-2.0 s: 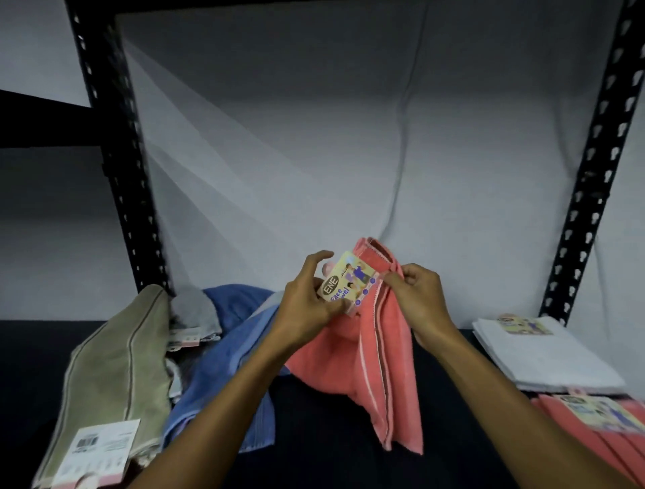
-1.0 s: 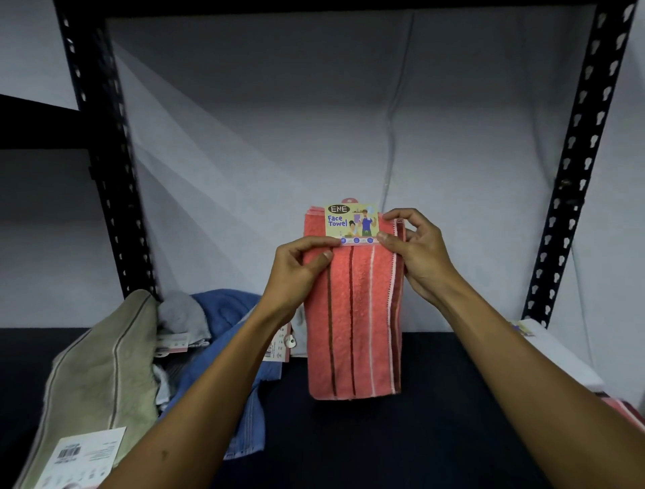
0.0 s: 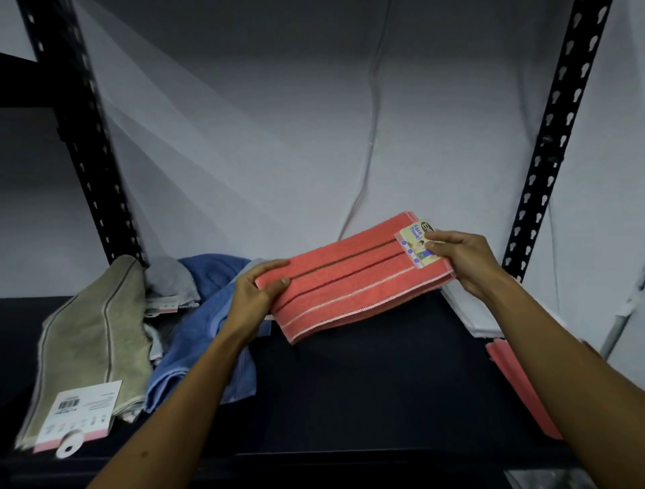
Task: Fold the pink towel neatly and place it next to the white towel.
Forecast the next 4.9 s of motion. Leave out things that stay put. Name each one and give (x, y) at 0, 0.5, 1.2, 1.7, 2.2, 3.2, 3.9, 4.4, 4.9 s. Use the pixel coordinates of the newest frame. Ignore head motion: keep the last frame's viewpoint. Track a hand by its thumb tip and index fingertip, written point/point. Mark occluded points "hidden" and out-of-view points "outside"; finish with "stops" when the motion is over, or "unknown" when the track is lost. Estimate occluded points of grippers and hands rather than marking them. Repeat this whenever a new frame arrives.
pink striped face towel: (355, 277) (361, 345) (352, 343) stops
left hand: (288, 280)/(289, 264) (290, 335)/(290, 323) (338, 386)/(336, 355) (299, 367)/(294, 367) (304, 371)/(302, 372) (273, 380)/(283, 379) (292, 382)/(283, 385) (355, 356)/(332, 344) (338, 328)/(335, 337)
right hand: (426, 248)/(425, 239) (429, 325)/(426, 316) (390, 342)/(384, 323) (406, 362)/(397, 357) (415, 357)/(404, 354) (438, 366)/(421, 368) (438, 367)/(423, 372) (380, 349)/(367, 323) (369, 340)/(364, 323)

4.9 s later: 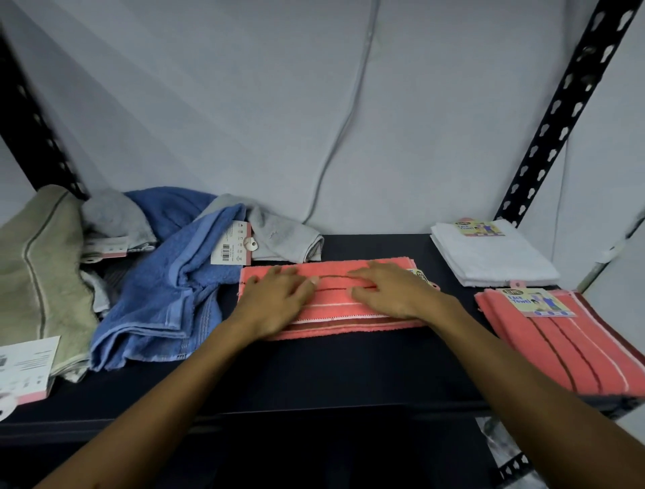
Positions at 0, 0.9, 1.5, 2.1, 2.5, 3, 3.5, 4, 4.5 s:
pink striped face towel: (333, 296) (338, 299) (364, 318) (366, 317) (368, 316) (369, 314) (366, 313) (366, 321) (367, 323)
left hand: (318, 278)/(315, 285) (287, 299)/(286, 285) (349, 409)/(334, 361) (323, 384)/(324, 377) (339, 380)/(332, 372) (324, 375)/(331, 362) (312, 380)/(314, 368) (316, 397)/(320, 385) (343, 395)/(345, 340)
right hand: (353, 289)/(347, 270) (332, 287)/(328, 265) (388, 405)/(388, 371) (426, 368)/(413, 359) (422, 379)/(411, 372) (447, 353)/(422, 346) (394, 376)/(379, 362) (424, 390)/(390, 381) (398, 380)/(397, 367)

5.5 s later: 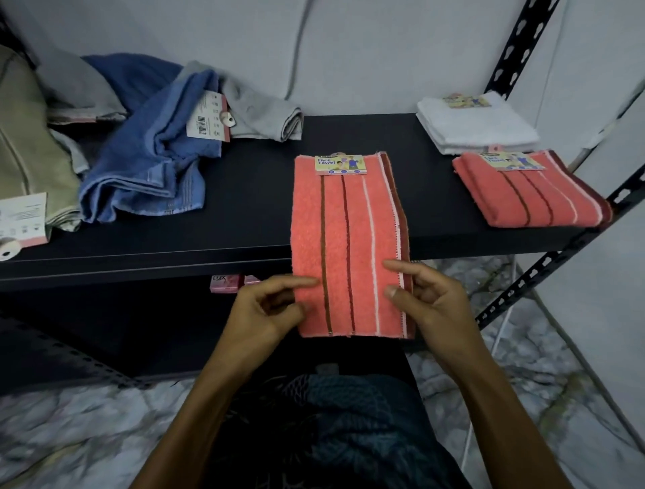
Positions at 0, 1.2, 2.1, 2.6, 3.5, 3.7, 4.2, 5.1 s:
pink striped face towel: (349, 244) (352, 241) (338, 163) (341, 131) (359, 172) (360, 173) (332, 195) (326, 174)
left hand: (307, 305)/(318, 280) (302, 210)/(304, 177) (288, 107)/(284, 67) (289, 61)/(296, 52) (309, 186)/(331, 155) (310, 177)/(324, 160) (314, 137)/(311, 142) (315, 128)/(305, 91)
right hand: (383, 290)/(381, 261) (397, 210)/(400, 189) (375, 127)/(391, 114) (378, 92)/(368, 82) (410, 168)/(392, 168) (390, 145)/(396, 135) (388, 140)/(388, 144) (364, 156)/(374, 149)

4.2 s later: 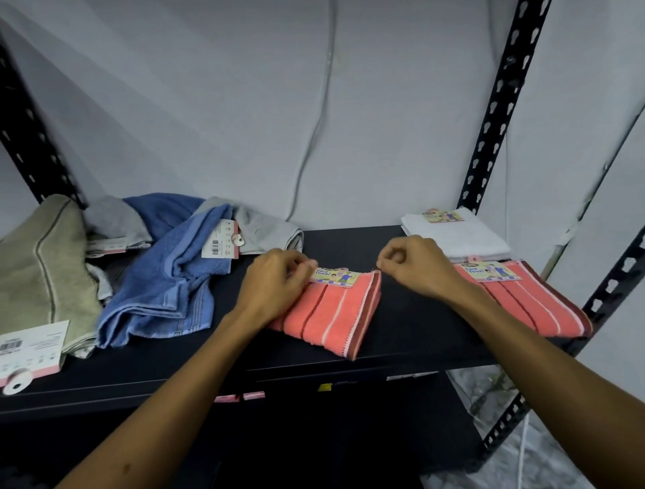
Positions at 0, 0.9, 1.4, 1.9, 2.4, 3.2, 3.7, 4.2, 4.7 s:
pink striped face towel: (331, 311) (324, 292) (324, 290) (328, 296) (331, 305) (330, 313) (337, 313) (335, 315) (333, 321)
left hand: (314, 262)/(310, 264) (314, 255)/(305, 225) (303, 248)/(312, 244) (316, 257)/(320, 253) (304, 274)/(299, 238) (302, 296)/(290, 263) (300, 303)/(294, 268) (305, 282)/(292, 257) (324, 309)/(313, 278)
right hand: (378, 261)/(378, 264) (358, 277)/(367, 267) (356, 248)/(351, 248) (365, 249)/(360, 254) (363, 259)/(378, 251) (354, 299)/(385, 262) (367, 295)/(388, 257) (359, 270)/(376, 248) (338, 304)/(357, 274)

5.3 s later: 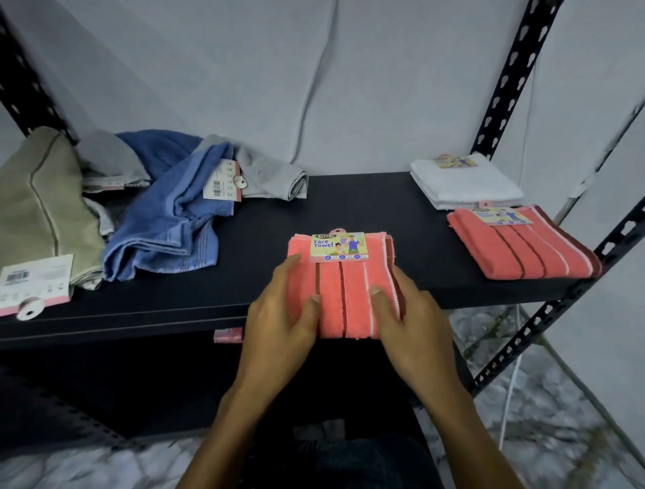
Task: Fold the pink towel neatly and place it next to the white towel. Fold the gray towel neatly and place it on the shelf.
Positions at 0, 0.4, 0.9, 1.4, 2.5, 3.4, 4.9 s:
pink striped face towel: (341, 285) (319, 391) (430, 337) (626, 197) (586, 218) (605, 227) (471, 149)
gray striped face towel: (265, 175) (265, 175) (265, 175) (265, 175) (265, 175) (265, 175) (276, 186)
left hand: (312, 294)/(300, 250) (296, 344)/(292, 306) (359, 283)/(339, 225) (506, 221)/(474, 169) (398, 224)/(398, 223) (396, 232)/(391, 227) (216, 204)/(202, 172)
right hand: (377, 286)/(378, 261) (363, 351)/(376, 296) (417, 271)/(412, 246) (562, 189)/(536, 166) (473, 226)/(469, 203) (457, 207)/(455, 183) (327, 201)/(314, 192)

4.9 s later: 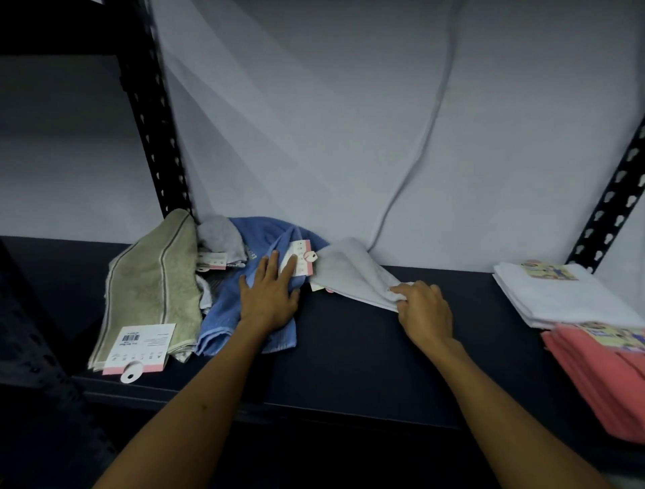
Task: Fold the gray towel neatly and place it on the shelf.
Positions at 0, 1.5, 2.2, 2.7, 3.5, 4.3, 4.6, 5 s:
gray striped face towel: (355, 274) (412, 333) (399, 257) (427, 209) (387, 224) (388, 214) (399, 218) (421, 217)
left hand: (298, 286)/(290, 255) (369, 242)/(374, 247) (375, 144)/(387, 151) (389, 122)/(375, 101) (394, 132)/(358, 62) (365, 139)/(375, 126) (386, 159)/(393, 142) (377, 270)/(385, 252)
right hand: (405, 298)/(392, 286) (446, 261)/(445, 259) (446, 153)/(430, 165) (437, 110)/(438, 102) (411, 145)/(423, 86) (424, 152)/(415, 137) (421, 148)/(414, 130) (463, 160)/(461, 140)

